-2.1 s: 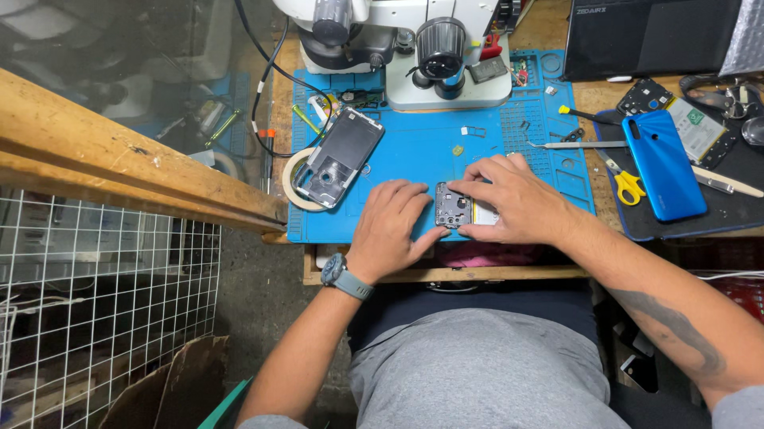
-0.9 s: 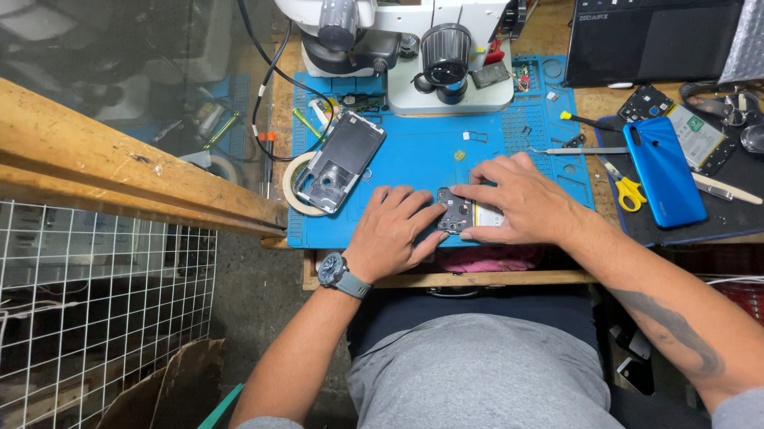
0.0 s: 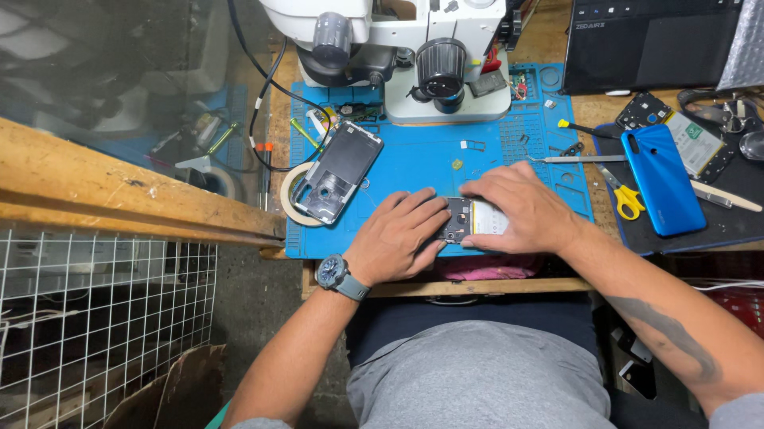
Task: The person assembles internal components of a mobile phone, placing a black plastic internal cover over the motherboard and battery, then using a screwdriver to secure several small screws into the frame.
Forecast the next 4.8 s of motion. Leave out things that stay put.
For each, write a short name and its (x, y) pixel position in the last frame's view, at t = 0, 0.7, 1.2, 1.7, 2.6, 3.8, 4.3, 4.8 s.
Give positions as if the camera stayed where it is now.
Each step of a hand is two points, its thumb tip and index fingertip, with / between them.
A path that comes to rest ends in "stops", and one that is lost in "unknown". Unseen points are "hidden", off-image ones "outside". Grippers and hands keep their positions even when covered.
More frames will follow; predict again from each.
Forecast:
opened phone with exposed battery: (487, 220) (487, 222) (481, 220) (484, 221) (490, 222) (502, 177) (481, 184) (463, 201)
black plastic motherboard cover: (456, 220) (456, 219) (452, 222) (452, 217) (498, 170) hidden (512, 170) (512, 170)
white charging cable: (719, 287) (719, 287) (719, 287) (719, 287) (719, 287) (590, 324) (658, 293) (638, 313)
left hand: (440, 245)/(446, 214) (446, 244)/(453, 198) (442, 245)/(454, 196) (442, 242)/(442, 190) (443, 248)/(442, 180) (493, 203)/(496, 191) (483, 209)/(477, 202) (462, 219)/(458, 215)
right hand: (467, 245)/(464, 192) (470, 246)/(471, 199) (456, 258)/(450, 224) (467, 247)/(460, 200) (503, 208)/(512, 166) (525, 197)/(514, 183) (511, 253)/(524, 241) (492, 261)/(510, 265)

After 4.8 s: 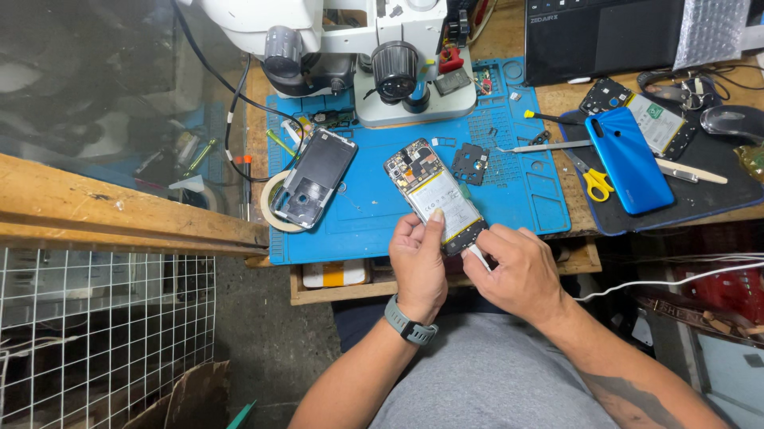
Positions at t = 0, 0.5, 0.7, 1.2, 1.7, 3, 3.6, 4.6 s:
opened phone with exposed battery: (436, 197) (429, 198) (421, 198) (432, 212) (436, 211) (427, 220) stops
black plastic motherboard cover: (470, 163) (470, 163) (470, 163) (470, 163) (470, 163) (486, 129) stops
white charging cable: (609, 290) (612, 275) (617, 295) (632, 286) (677, 251) stops
left hand: (436, 214)/(433, 211) (431, 219)/(428, 217) (421, 217)/(418, 214) (415, 210)/(425, 194) (430, 247)/(423, 188) (426, 242)/(420, 186) (428, 240)/(423, 183) (431, 245)/(449, 209)
right hand: (466, 252)/(484, 254) (462, 254)/(475, 252) (463, 258)/(483, 263) (505, 263)/(509, 250) (493, 189)/(497, 141) (484, 167)/(481, 157) (473, 212)/(465, 207) (463, 233)/(459, 212)

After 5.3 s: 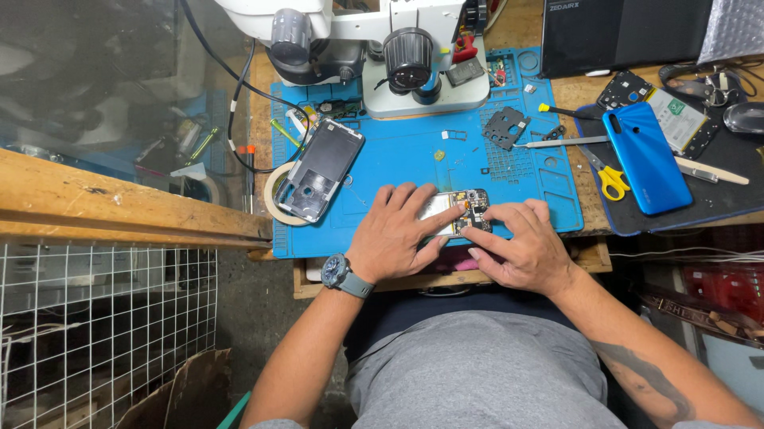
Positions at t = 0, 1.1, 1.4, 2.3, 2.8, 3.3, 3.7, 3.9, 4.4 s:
black plastic motherboard cover: (506, 127) (506, 127) (506, 127) (468, 190) (493, 224) (485, 250) (474, 212) (474, 211) (507, 190)
left hand: (441, 240)/(463, 206) (441, 241)/(460, 203) (440, 226)/(431, 169) (451, 208)/(456, 202) (469, 228)/(489, 248) (475, 253)/(473, 267) (464, 245)/(446, 203) (465, 242)/(454, 193) (459, 245)/(443, 187)
right hand: (475, 252)/(467, 231) (494, 158)/(515, 88) (493, 153)/(516, 89) (518, 180)/(492, 161) (496, 235)/(498, 213) (489, 283)/(490, 240) (479, 244)/(476, 204) (477, 244)/(474, 203) (494, 222)/(503, 181)

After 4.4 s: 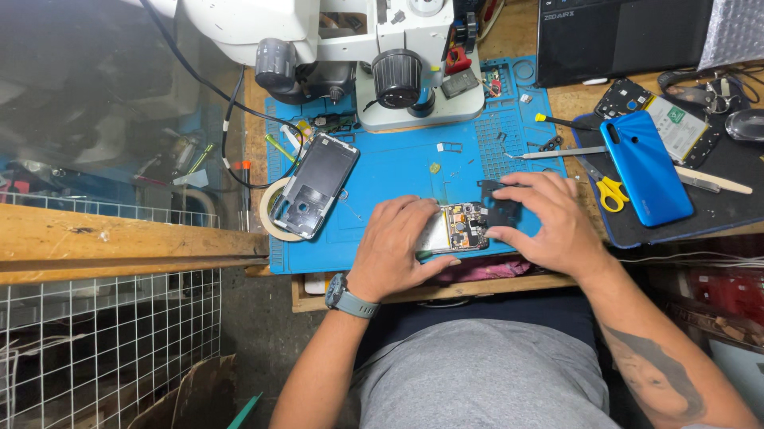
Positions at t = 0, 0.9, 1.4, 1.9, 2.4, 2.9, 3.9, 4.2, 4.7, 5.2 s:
opened phone with exposed battery: (437, 230) (437, 231) (428, 232) (425, 235) (424, 239) (432, 250) (438, 252) (435, 256) (422, 245) (422, 245)
black plastic motherboard cover: (500, 206) (496, 221) stops
black screwdriver with yellow cap: (561, 122) (569, 116) (473, 196) (471, 200) (468, 208) (470, 216) (472, 216) (471, 204) (485, 196) (479, 232)
left hand: (454, 262)/(436, 206) (451, 260)/(430, 202) (450, 259)/(430, 203) (450, 260)/(430, 203) (446, 248)/(434, 207) (451, 222)/(443, 215) (450, 219)/(440, 217) (450, 221)/(440, 216) (443, 215)/(437, 214) (425, 219)/(429, 209)
right hand: (489, 237)/(496, 197) (553, 109)/(548, 100) (460, 203)/(472, 176) (457, 204)/(467, 178) (453, 203)/(457, 181) (461, 205)/(458, 193) (454, 212)/(464, 192) (461, 208)/(471, 181) (478, 202)/(504, 172) (471, 236)/(485, 212)

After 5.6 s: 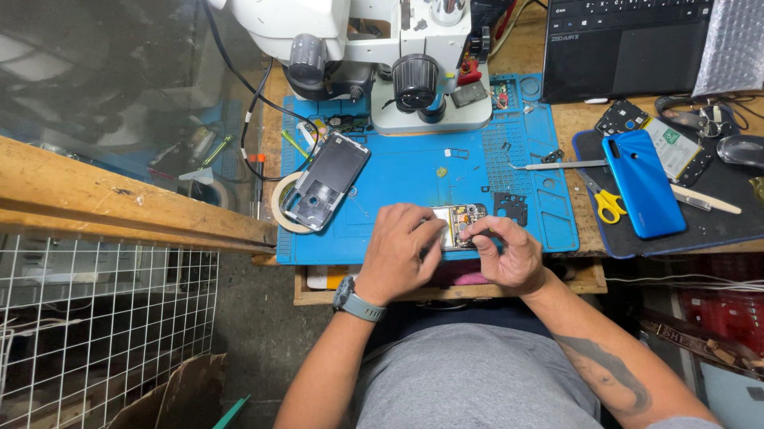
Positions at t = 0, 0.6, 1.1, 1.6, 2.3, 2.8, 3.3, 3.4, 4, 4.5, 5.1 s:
black plastic motherboard cover: (510, 209) (510, 209) (510, 209) (510, 209) (510, 209) (510, 209) (522, 216) (527, 216) (493, 227) (483, 230) (481, 227)
black screwdriver with yellow cap: (487, 235) (486, 246) (485, 244) (483, 244) (488, 238) (557, 177) stops
left hand: (438, 240)/(443, 225) (461, 259)/(458, 246) (465, 254)/(459, 245) (464, 253)/(458, 244) (465, 254)/(458, 246) (436, 200)/(426, 194) (431, 198)/(436, 179) (432, 204)/(437, 185) (461, 251)/(451, 202) (467, 256)/(462, 208) (464, 254)/(464, 209)
right hand: (474, 239)/(489, 217) (458, 254)/(469, 243) (473, 242)/(479, 228) (474, 249)/(487, 226) (484, 247)/(501, 217) (548, 185)/(549, 162) (517, 240)/(523, 207) (517, 241)/(522, 208) (493, 251)/(496, 219) (486, 254)/(484, 223) (488, 255)/(487, 206)

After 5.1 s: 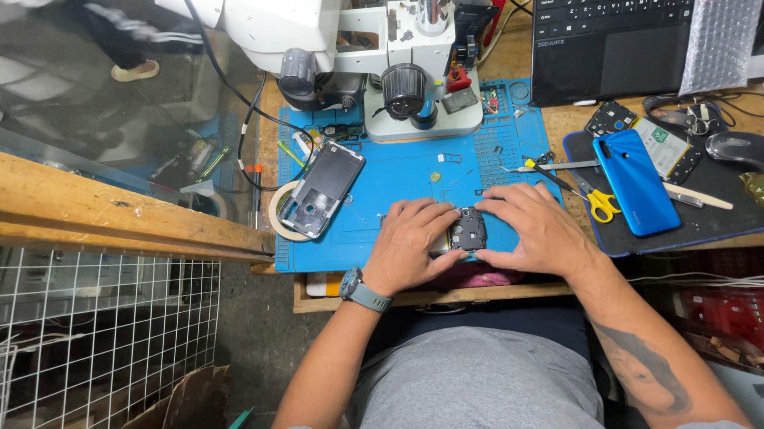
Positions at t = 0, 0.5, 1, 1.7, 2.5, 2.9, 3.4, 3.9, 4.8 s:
left hand: (459, 257)/(457, 211) (459, 256)/(456, 212) (457, 254)/(456, 212) (460, 256)/(451, 212) (462, 256)/(453, 213) (459, 259)/(470, 226) (460, 255)/(471, 223) (458, 256)/(470, 224) (469, 253)/(472, 229)
right hand: (483, 257)/(480, 208) (483, 256)/(480, 209) (479, 255)/(473, 206) (477, 254)/(468, 211) (477, 254)/(465, 210) (478, 257)/(467, 211) (486, 259)/(485, 213) (491, 269)/(488, 246) (547, 189)/(550, 173)

